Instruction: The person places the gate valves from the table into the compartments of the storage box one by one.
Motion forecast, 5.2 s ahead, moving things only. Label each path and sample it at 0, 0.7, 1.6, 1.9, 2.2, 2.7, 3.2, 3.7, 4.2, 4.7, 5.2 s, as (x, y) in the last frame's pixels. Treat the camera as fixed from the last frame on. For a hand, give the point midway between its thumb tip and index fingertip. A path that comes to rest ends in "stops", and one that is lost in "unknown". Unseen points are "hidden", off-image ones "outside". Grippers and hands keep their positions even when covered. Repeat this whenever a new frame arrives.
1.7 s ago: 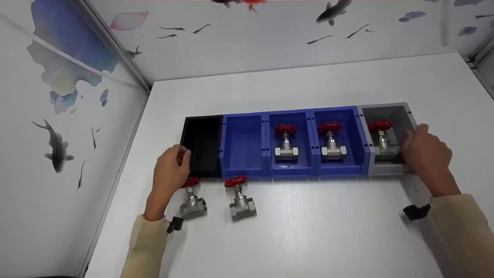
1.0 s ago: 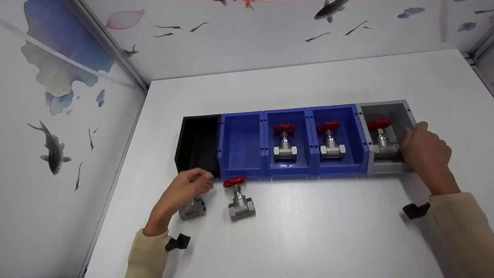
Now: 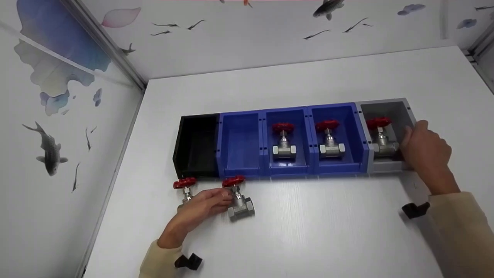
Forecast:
steel gate valve with red handwheel: (238, 198) (239, 199) (236, 201) (234, 202) (232, 202) (232, 201) (235, 197) (235, 192) (238, 186) (238, 180) (238, 171)
left hand: (235, 194) (242, 195) (240, 194) (242, 195) (239, 192) (238, 193) (240, 189) (240, 184) (243, 179) (243, 172) (242, 164)

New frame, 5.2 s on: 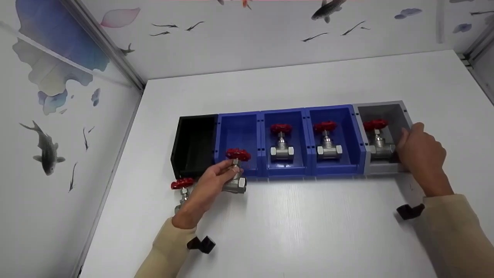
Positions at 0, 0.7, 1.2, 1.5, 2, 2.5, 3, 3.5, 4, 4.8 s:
steel gate valve with red handwheel: (235, 172) (238, 162) (240, 157) (240, 153) (243, 149) (243, 147) stops
left hand: (240, 165) (242, 156) (244, 151) (245, 148) (249, 142) (250, 141) stops

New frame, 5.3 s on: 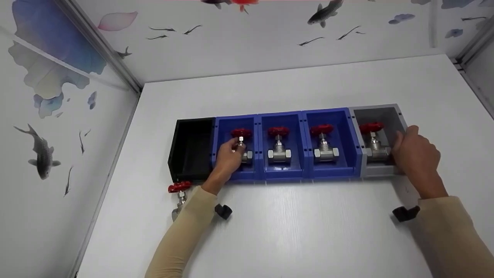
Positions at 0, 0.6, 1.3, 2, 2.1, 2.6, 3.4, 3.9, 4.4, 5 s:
left hand: (246, 141) (246, 141) (245, 141) (245, 140) (245, 141) (244, 143) (226, 154) (201, 164) (184, 176) (180, 191)

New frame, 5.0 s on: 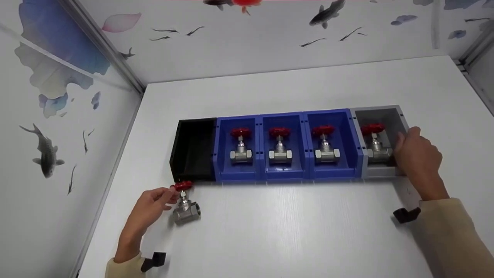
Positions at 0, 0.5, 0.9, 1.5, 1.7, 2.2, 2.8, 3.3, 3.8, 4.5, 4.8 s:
left hand: (181, 191) (185, 196) (186, 194) (189, 195) (189, 194) (189, 195) (189, 194) (188, 196) (191, 197) (190, 191) (192, 188)

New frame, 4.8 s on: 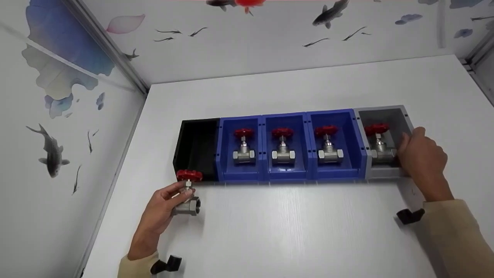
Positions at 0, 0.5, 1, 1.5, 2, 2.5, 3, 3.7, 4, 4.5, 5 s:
steel gate valve with red handwheel: (188, 193) (191, 181) (193, 167) (194, 156) (197, 152) (201, 150) (203, 150) stops
left hand: (195, 188) (197, 176) (198, 161) (198, 150) (201, 146) (208, 145) (211, 145) stops

